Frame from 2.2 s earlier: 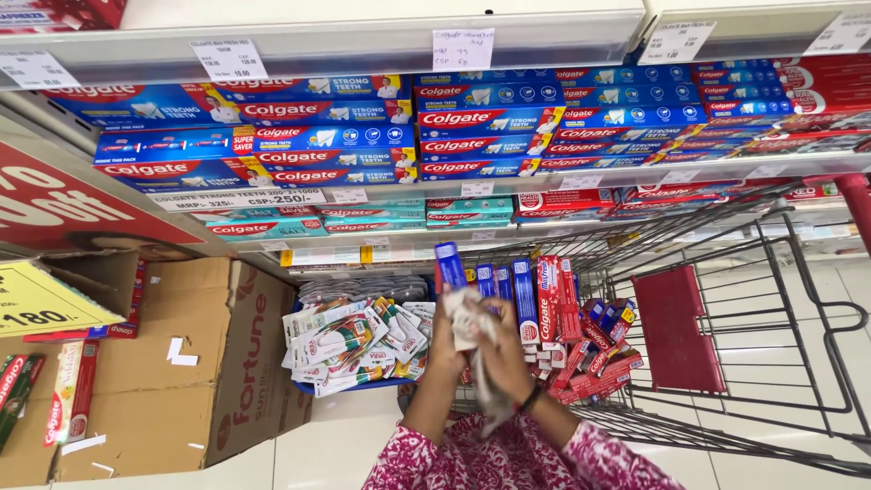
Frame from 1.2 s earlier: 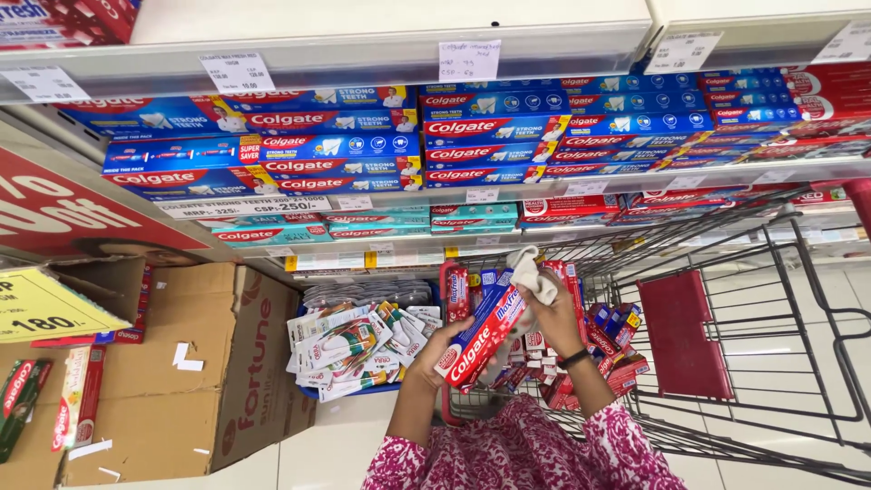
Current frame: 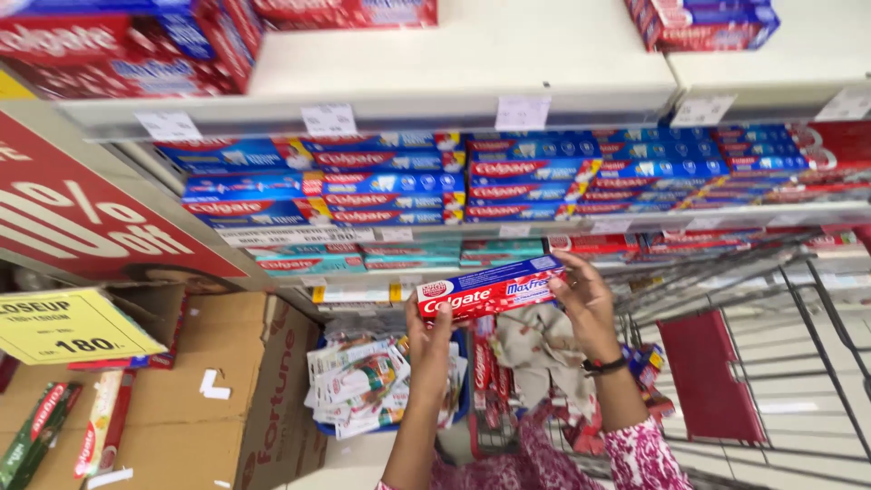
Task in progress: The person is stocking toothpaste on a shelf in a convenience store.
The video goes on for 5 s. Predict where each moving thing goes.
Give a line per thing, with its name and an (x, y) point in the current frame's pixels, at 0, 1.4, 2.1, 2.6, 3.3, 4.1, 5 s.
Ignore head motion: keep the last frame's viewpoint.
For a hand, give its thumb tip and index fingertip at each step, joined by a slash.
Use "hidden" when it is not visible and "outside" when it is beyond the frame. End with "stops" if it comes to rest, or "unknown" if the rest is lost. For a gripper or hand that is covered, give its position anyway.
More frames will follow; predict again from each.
off-white cleaning cloth: (540, 351) (540, 351) (540, 351) (539, 349) (587, 373) (562, 352) (489, 381)
Colgate MaxFresh toothpaste box: (491, 289) (372, 49) (350, 62) stops
Colgate MaxFresh toothpaste box: hidden hidden hidden hidden (514, 350) (520, 331) (483, 330)
left hand: (438, 302)/(427, 286) (337, 84)/outside (417, 158)/(419, 126) (545, 368)/(553, 349) (560, 370)/(565, 362) (523, 333)/(520, 330) (500, 340)/(516, 339)
right hand: (552, 283)/(557, 255) (423, 74)/(473, 2) (501, 135)/(513, 95) (579, 352)/(581, 337) (584, 381)/(588, 359) (573, 368)/(575, 349) (502, 397)/(510, 370)

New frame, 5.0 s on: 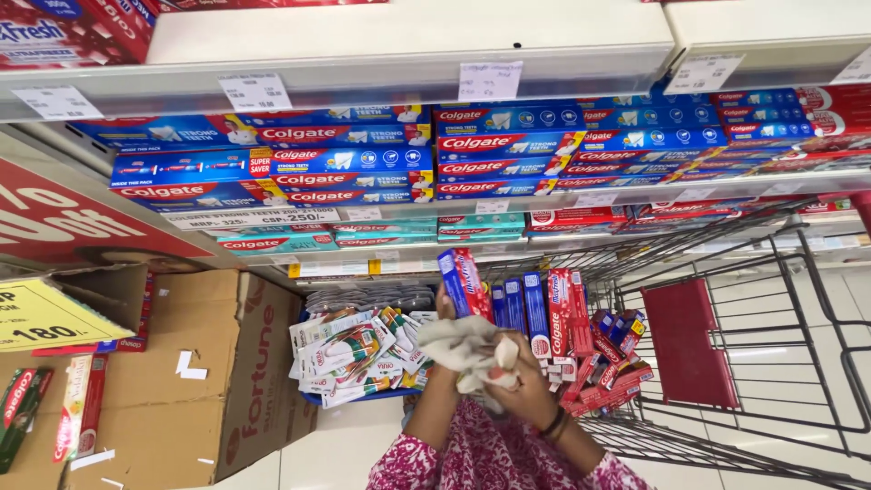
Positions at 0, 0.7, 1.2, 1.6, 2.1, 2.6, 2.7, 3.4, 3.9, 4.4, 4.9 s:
off-white cleaning cloth: (470, 351) (493, 352) (484, 341) (551, 265) (518, 287) (490, 327) (487, 325) (530, 277) (520, 277) (509, 294) (523, 303)
Colgate MaxFresh toothpaste box: (465, 297) (480, 302) (474, 297) (521, 339) (515, 342) (484, 300) (482, 301) (515, 314) (479, 305) (469, 310) (451, 222)
left hand: (483, 307)/(501, 305) (472, 305)/(470, 287) (481, 304)/(496, 297) (517, 332)/(518, 305) (508, 316)/(522, 307) (466, 297)/(498, 300) (464, 298)/(495, 299) (508, 337)/(500, 298) (475, 334)/(462, 294) (458, 330)/(462, 294) (387, 240)/(349, 205)
right hand: (484, 366)/(492, 339) (513, 343)/(513, 327) (502, 334)/(504, 321) (555, 270)/(567, 265) (540, 301)/(557, 283) (499, 352)/(506, 324) (482, 362)/(498, 327) (549, 310)/(550, 292) (517, 315)/(525, 293) (510, 298)/(505, 280) (535, 221)/(547, 178)

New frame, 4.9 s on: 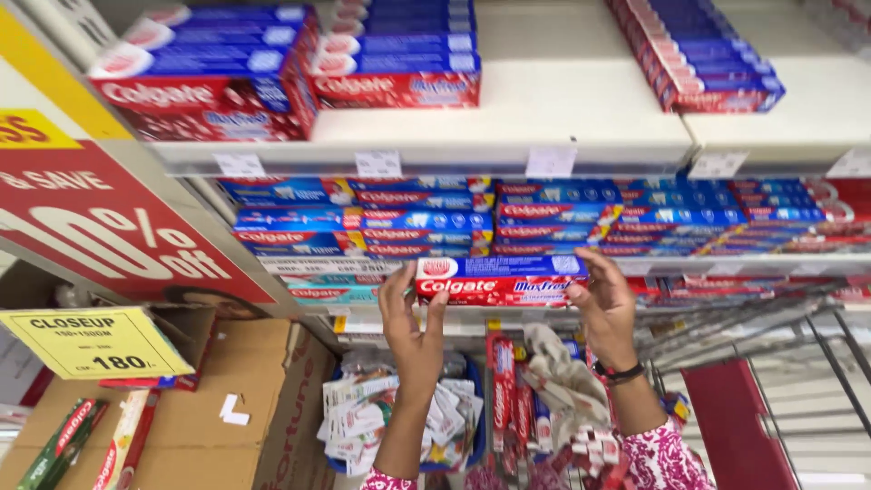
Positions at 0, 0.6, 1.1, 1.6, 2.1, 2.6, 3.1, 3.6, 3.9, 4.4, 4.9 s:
off-white cleaning cloth: (561, 381) (561, 381) (561, 381) (561, 381) (561, 381) (561, 381) (561, 381) (561, 381) (561, 381) (537, 351) (552, 383)
Colgate MaxFresh toothpaste box: (501, 282) (422, 119) (409, 121) (412, 120) (413, 120) (414, 117) (392, 130) stops
Colgate MaxFresh toothpaste box: (588, 369) (588, 369) (588, 369) (588, 369) (588, 369) (588, 369) (588, 369) (588, 369) (590, 374) (575, 383) (505, 389)
left hand: (446, 293)/(417, 263) (369, 155)/(352, 114) (393, 140)/(385, 95) (385, 160)/(390, 83) (379, 151)/(396, 84) (379, 141)/(396, 82) (469, 262)/(476, 237) (585, 398)/(591, 382) (576, 405)/(570, 380) (550, 388)/(558, 385) (481, 379)/(489, 380)
right hand: (571, 287)/(580, 251) (486, 134)/(510, 87) (469, 139)/(508, 83) (451, 146)/(498, 82) (448, 143)/(496, 85) (450, 140)/(495, 84) (542, 238)/(552, 218) (604, 397)/(606, 387) (587, 411)/(589, 417) (579, 409)/(573, 412) (543, 431)/(548, 427)

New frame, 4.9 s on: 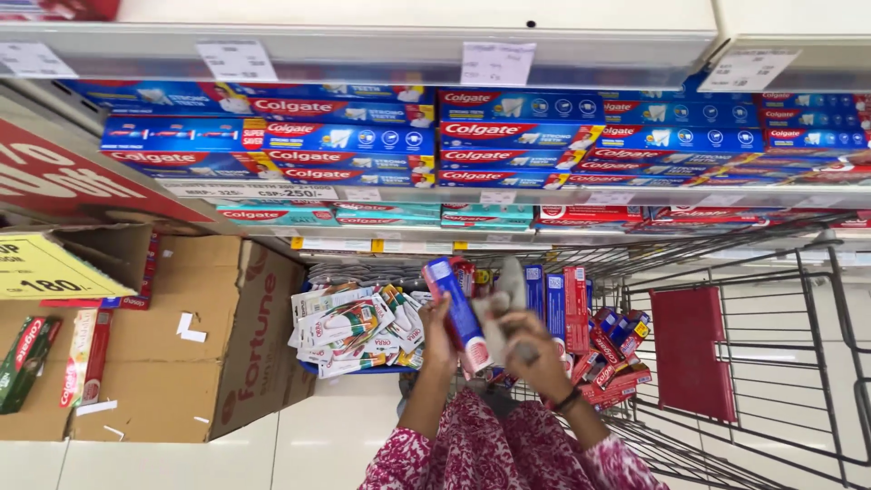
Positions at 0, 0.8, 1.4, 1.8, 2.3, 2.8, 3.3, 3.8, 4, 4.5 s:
off-white cleaning cloth: (509, 310) (486, 356) (506, 335) (480, 378) (483, 361) (524, 321) (530, 297) (478, 348) (493, 336) (519, 284)
Colgate MaxFresh toothpaste box: (457, 316) (474, 322) (485, 334) (462, 304) (470, 298) (498, 325) (516, 326) (446, 310) (448, 314) (488, 318)
left hand: (443, 297)/(454, 296) (455, 299)/(467, 282) (480, 307)/(486, 297) (448, 295)/(447, 279) (462, 290)/(481, 285) (495, 307)/(497, 283) (495, 304)/(502, 290) (427, 297)/(452, 284) (424, 297)/(451, 286) (489, 319)/(489, 282)
right hand: (502, 349)/(508, 346) (484, 331)/(477, 319) (502, 311)/(497, 294) (488, 336)/(481, 313) (480, 325)/(474, 307) (538, 287)/(532, 277) (543, 264)/(536, 251) (479, 352)/(483, 315) (498, 352)/(499, 328) (533, 310)/(514, 290)

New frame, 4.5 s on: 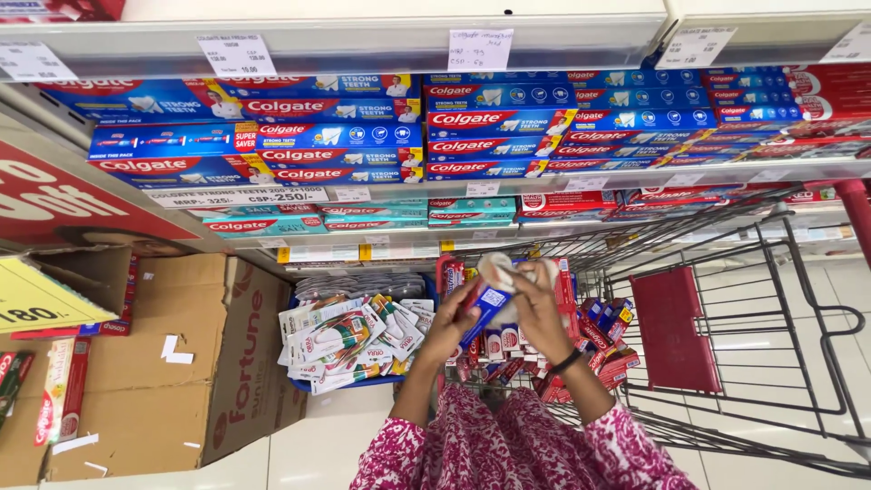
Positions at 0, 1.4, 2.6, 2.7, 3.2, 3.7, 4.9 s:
off-white cleaning cloth: (506, 272) (494, 307) stops
Colgate MaxFresh toothpaste box: (479, 309) (444, 232) outside outside outside outside outside
left hand: (480, 310)/(478, 275) (414, 273)/(390, 218) (276, 46)/outside (278, 45)/outside (257, 42)/outside (316, 27)/outside (319, 25)/outside
right hand: (522, 298)/(502, 280) (520, 216)/(527, 170) (375, 45)/outside (370, 47)/outside (370, 41)/outside (375, 18)/outside outside

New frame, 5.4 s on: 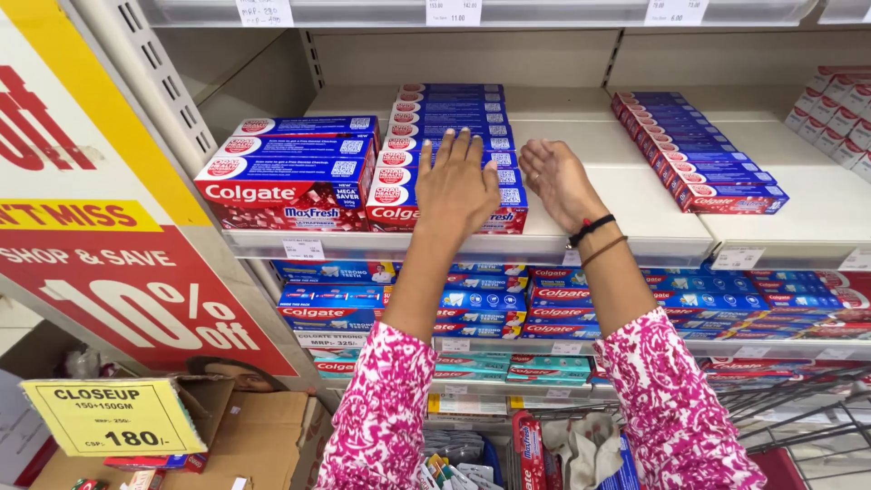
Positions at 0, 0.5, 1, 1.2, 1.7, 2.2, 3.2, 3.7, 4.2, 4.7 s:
off-white cleaning cloth: (585, 446) (585, 446) (585, 446) (585, 446) (585, 446) (585, 446) (585, 446) (585, 446) (580, 461) (579, 470)
left hand: (490, 166)/(474, 138) (489, 173)/(477, 146) (490, 175)/(478, 148) (494, 159)/(484, 139) (493, 137)/(478, 118) (488, 138)/(473, 118) (488, 139)/(473, 120) (542, 184)/(525, 174) (557, 449)/(553, 432) (549, 489)/(526, 445)
right hand: (548, 141)/(530, 144) (540, 122)/(519, 137) (547, 104)/(520, 131) (548, 101)/(525, 125) (533, 79)/(494, 109) (525, 78)/(493, 108) (520, 81)/(486, 110) (576, 164)/(540, 190) (601, 434)/(599, 426) (606, 451)/(619, 447)

